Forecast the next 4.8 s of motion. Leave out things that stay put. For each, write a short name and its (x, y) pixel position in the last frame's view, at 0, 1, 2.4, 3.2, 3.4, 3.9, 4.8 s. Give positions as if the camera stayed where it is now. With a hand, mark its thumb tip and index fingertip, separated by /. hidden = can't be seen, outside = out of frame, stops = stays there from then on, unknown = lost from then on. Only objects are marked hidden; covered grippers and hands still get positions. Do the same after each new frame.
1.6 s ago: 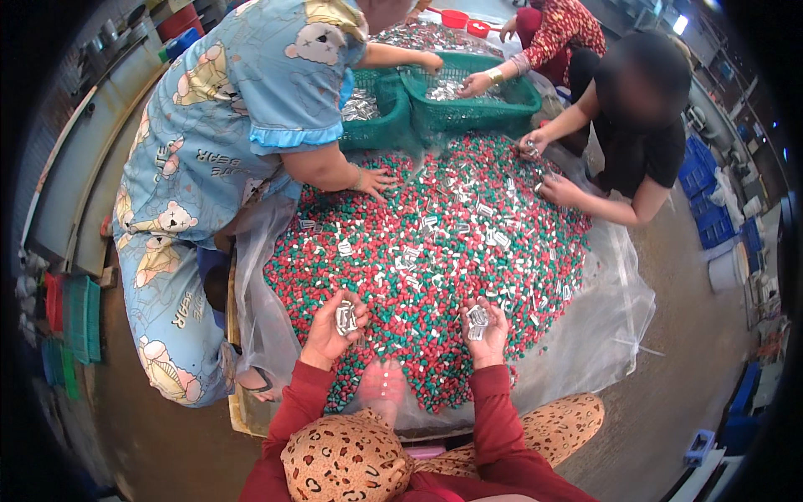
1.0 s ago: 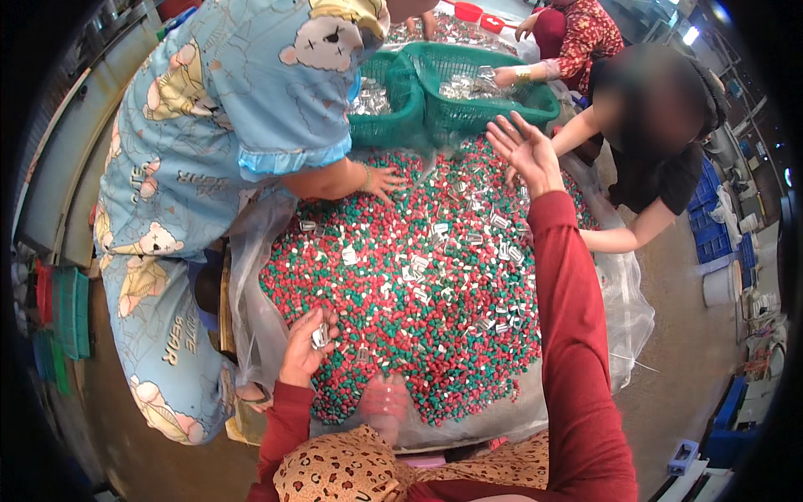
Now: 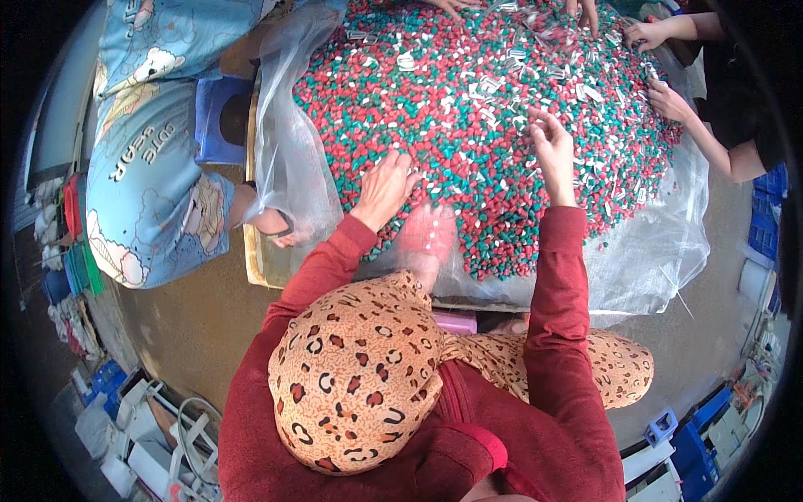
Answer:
bunch of silver metal buckles: hidden hidden (431, 160) (475, 157) (477, 149) (490, 157) (457, 166)
left hand: (417, 178)/(406, 166) (400, 199)/(394, 187) (419, 127)/(449, 117) (480, 134)/(484, 125) (419, 70)/(424, 61) (359, 46)/(354, 33) (458, 127)/(471, 127)
right hand: (531, 128)/(527, 114) (519, 112)/(511, 95) (516, 140)/(508, 124) (496, 140)/(478, 133) (492, 128)/(473, 123) (513, 135)/(491, 124) (516, 146)/(503, 117)

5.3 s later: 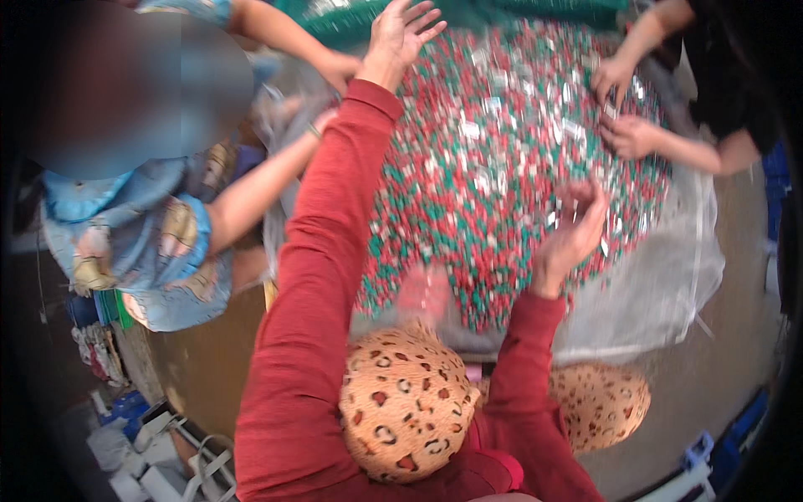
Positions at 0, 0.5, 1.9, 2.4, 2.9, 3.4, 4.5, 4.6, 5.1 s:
bunch of silver metal buckles: hidden hidden hidden hidden (401, 170) hidden hidden (421, 153) (469, 226)
left hand: (406, 3)/(416, 6) (461, 139)/(460, 128) (485, 210)/(481, 200) (493, 197)/(491, 183) (405, 145)/(415, 147) (456, 195)/(450, 182) (437, 170)/(424, 161) (433, 158)/(424, 158) (465, 201)/(483, 203)
right hand: (602, 203)/(592, 173) (627, 227)/(625, 204) (593, 237)/(592, 223) (555, 216)/(551, 203) (489, 187)/(496, 172) (522, 192)/(529, 194) (518, 195)/(522, 180) (518, 194)/(518, 176) (477, 191)/(473, 168)

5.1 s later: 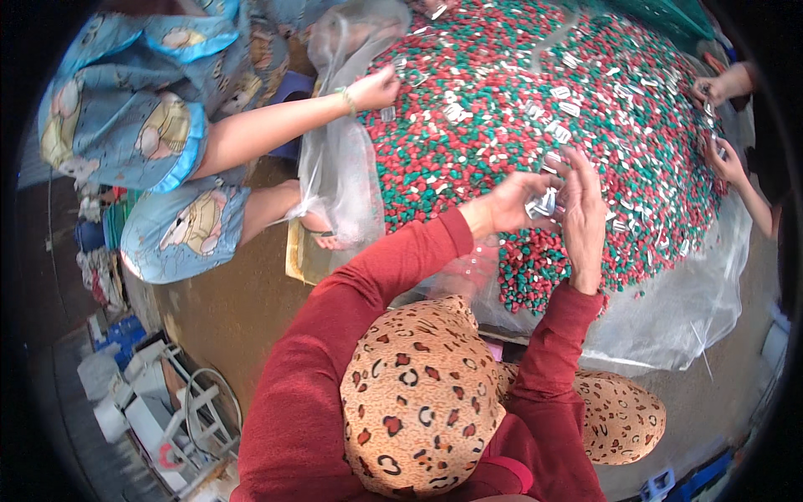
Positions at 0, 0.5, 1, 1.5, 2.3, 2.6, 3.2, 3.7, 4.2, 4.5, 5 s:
bunch of silver metal buckles: (542, 205) (489, 190) (486, 189) (542, 192) (560, 180) (536, 158) (499, 158) (517, 177) (530, 193) (537, 201) (542, 49)
left hand: (545, 177)/(562, 185) (485, 162)/(501, 168) (493, 160)/(510, 165) (557, 205)/(549, 201) (563, 200)/(557, 185) (545, 169)/(535, 164) (510, 133)/(520, 132) (544, 159)/(542, 145) (516, 133)/(509, 121) (541, 167)/(558, 183) (521, 16)/(557, 18)
right hand: (571, 175)/(568, 148) (561, 193)/(576, 163) (564, 216)/(574, 194) (588, 246)/(593, 242) (571, 219)/(586, 186) (611, 234)/(613, 218) (554, 206)/(561, 192) (581, 208)/(591, 195) (635, 228)/(617, 210) (589, 199)/(574, 174) (666, 237)/(647, 204)

